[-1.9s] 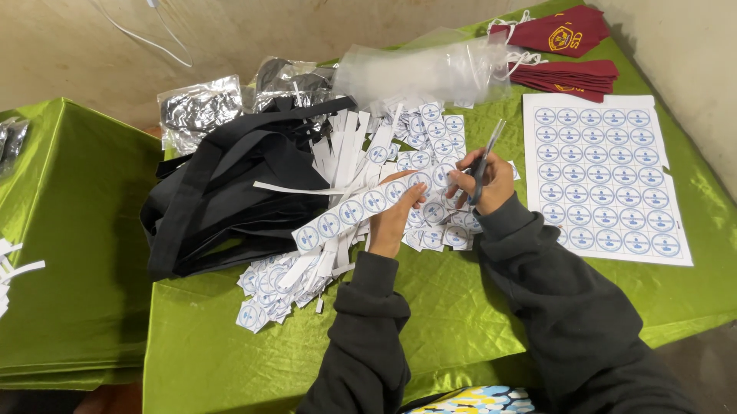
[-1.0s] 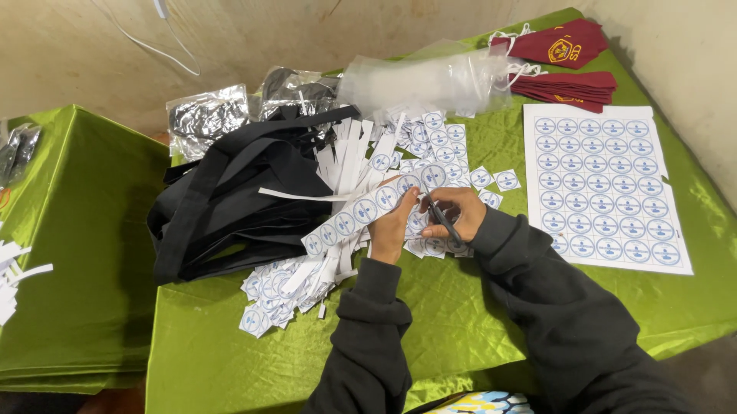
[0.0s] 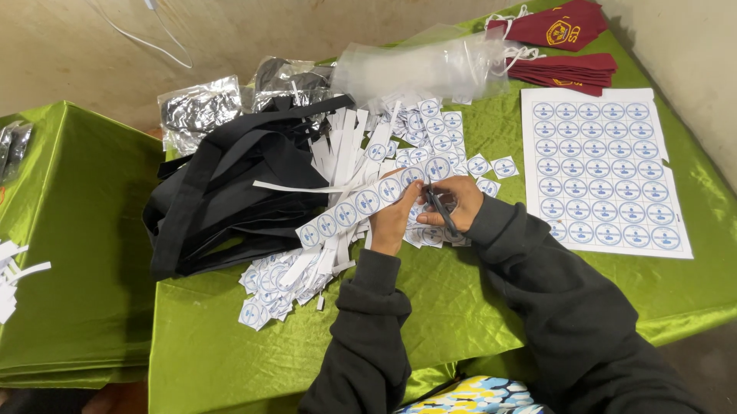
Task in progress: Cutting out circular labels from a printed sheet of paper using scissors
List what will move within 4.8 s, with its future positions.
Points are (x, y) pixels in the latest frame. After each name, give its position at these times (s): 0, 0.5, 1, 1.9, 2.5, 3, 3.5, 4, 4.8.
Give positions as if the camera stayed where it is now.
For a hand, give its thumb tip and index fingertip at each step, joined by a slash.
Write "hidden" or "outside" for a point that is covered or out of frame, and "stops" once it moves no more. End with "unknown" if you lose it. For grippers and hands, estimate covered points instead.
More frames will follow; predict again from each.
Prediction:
black-handled scissors: (438, 205) (437, 203) (434, 199) (433, 198) (455, 177) (461, 172) (452, 184) (436, 199) (437, 200)
paper strip of blue round labels: (375, 199) (376, 197) (375, 196) (371, 198) (366, 203) (364, 201) (361, 190) (376, 195) (377, 194)
left hand: (425, 186)/(414, 176) (427, 182)/(419, 176) (427, 184)/(420, 181) (426, 182)/(417, 178) (430, 186)/(419, 181) (421, 180)/(421, 186) (397, 166)/(401, 171) (419, 178)/(410, 174) (425, 179)/(414, 174)
right hand: (417, 218)/(423, 197) (419, 218)/(423, 195) (417, 220)/(425, 201) (418, 219)/(428, 202) (428, 189)/(441, 181) (432, 189)/(446, 177) (428, 199)/(434, 179) (420, 216)/(422, 193) (418, 216)/(428, 201)

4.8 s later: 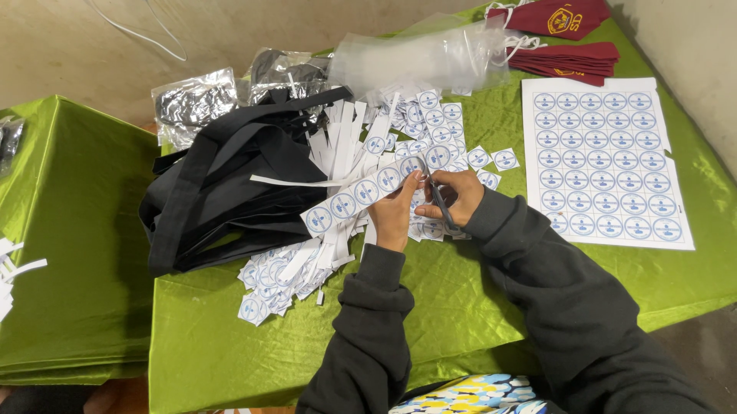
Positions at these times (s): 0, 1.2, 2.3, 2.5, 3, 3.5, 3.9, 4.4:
black-handled scissors: (436, 193) (436, 191) (455, 167) (435, 187) (431, 194) stops
paper strip of blue round labels: (375, 187) (367, 191) (373, 172) (366, 173) (375, 182) (382, 187) stops
left hand: (424, 172)/(412, 167) (420, 177)/(416, 177) (401, 166)/(406, 170) (396, 167)/(399, 167) (418, 185)/(411, 182) (416, 169)/(416, 173) (415, 181)/(410, 180) (415, 171)/(410, 171)
right hand: (417, 210)/(427, 195) (418, 209)/(431, 195) (430, 179)/(438, 166) (415, 207)/(419, 191) stops

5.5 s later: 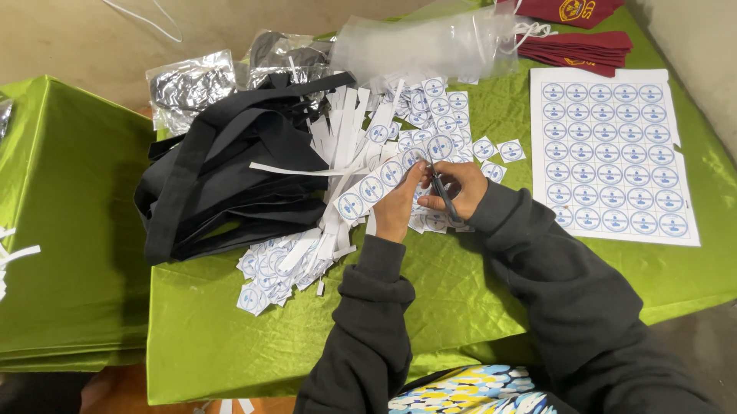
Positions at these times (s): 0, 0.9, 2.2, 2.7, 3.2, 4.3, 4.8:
black-handled scissors: (439, 185) (440, 186) (438, 181) (438, 181) (438, 181) (469, 154) (450, 172)
left hand: (422, 167)/(417, 167) (421, 177)/(420, 168) (425, 168)/(421, 169) (426, 168)/(423, 169) (426, 166)/(424, 169) (432, 184)/(423, 178) (399, 154)/(404, 157)
right hand: (419, 200)/(424, 177) (421, 199)/(425, 174) (423, 203)/(433, 189) (423, 203)/(435, 188) (423, 203)/(435, 188) (441, 169)/(453, 162) (422, 186)/(429, 170)

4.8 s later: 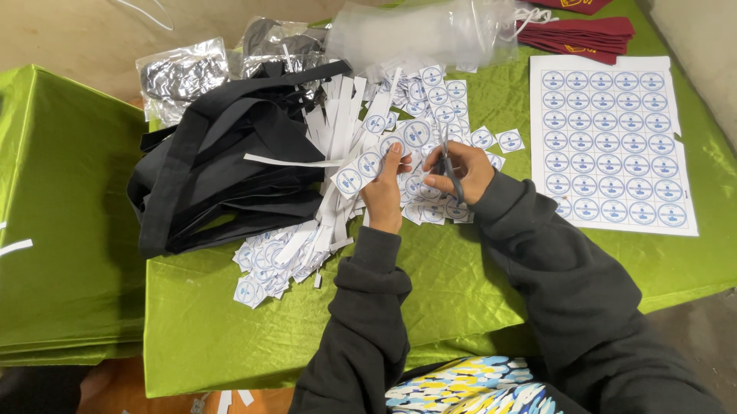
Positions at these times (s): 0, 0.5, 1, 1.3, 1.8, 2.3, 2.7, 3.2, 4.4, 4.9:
black-handled scissors: (448, 163) (439, 175) (439, 175) (439, 175) (436, 174) (436, 172) (436, 172) (441, 168) (436, 175) (438, 176)
paper strip of blue round labels: (379, 156) (400, 156) (401, 157) (402, 156) (400, 156) (399, 156) (400, 156) (390, 162) (410, 147) (414, 148)
left hand: (397, 145)/(402, 148) (421, 154)/(424, 162) (425, 152)/(422, 152) (426, 153)/(422, 151) (423, 156)/(422, 159) (423, 156)/(421, 163) (424, 156)/(421, 161) (426, 159)/(422, 162) (417, 154)/(414, 160) (424, 150)/(420, 153)
right hand: (419, 178)/(427, 161) (418, 192)/(422, 171) (418, 192)/(422, 171) (418, 192)/(422, 171) (419, 193)/(429, 179) (421, 197)/(433, 181) (421, 197)/(433, 181) (422, 192)/(435, 179) (416, 194)/(421, 173) (417, 192)/(422, 172)

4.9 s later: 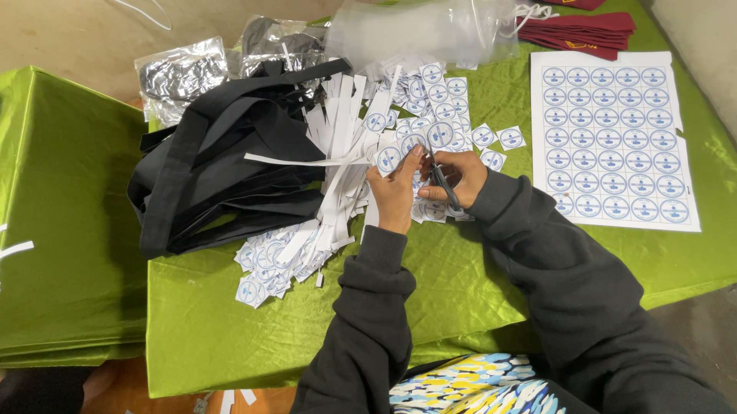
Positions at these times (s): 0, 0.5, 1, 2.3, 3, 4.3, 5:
black-handled scissors: (438, 174) (438, 174) (437, 173) (438, 168) (470, 141) (438, 175) (439, 174)
right hand: (417, 190)/(422, 170) (417, 190)/(422, 171) (420, 191)/(428, 176) (420, 192)/(431, 177) (441, 153)/(451, 142) (418, 189)/(423, 170) (420, 190)/(423, 168)

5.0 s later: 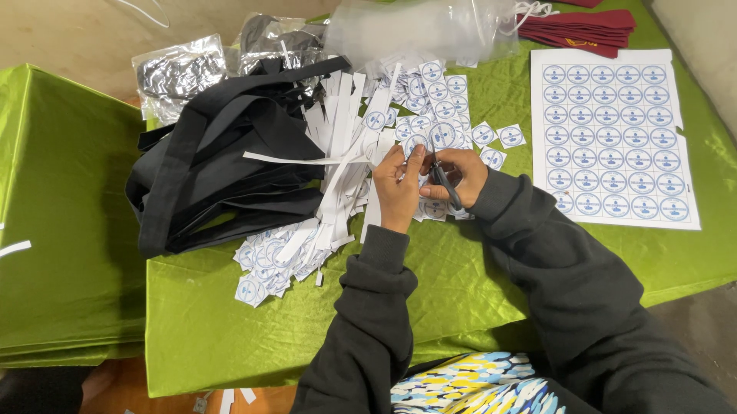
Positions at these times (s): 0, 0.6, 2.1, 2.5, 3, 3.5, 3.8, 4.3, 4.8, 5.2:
black-handled scissors: (439, 173) (438, 171) (448, 160) (504, 117) (491, 118) (466, 96) (523, 67) (510, 110) (518, 105) (494, 117)
paper strip of blue round labels: (427, 140) (426, 141) (410, 144) hidden hidden hidden hidden hidden hidden hidden
paper strip of blue round labels: (443, 105) (443, 105) (443, 105) (443, 105) (449, 128) (451, 119) (478, 73) (462, 94) (400, 143) (380, 145)
left hand: (419, 151)/(424, 160) (418, 151)/(423, 159) (420, 148)/(424, 154) (413, 146)/(415, 175) (461, 183)/(456, 170) (455, 189)/(452, 183) (460, 183)/(454, 180) (453, 170)/(439, 135) (404, 145)/(416, 151) (375, 149)/(387, 148)
right hand: (420, 189)/(423, 167) (420, 188)/(427, 173) (425, 175)/(437, 166) (473, 125)/(491, 117) (465, 136)/(484, 127) (454, 107)/(464, 99) (501, 68)/(516, 63) (469, 107)/(497, 109) (482, 101)/(507, 102) (464, 119)/(478, 117)

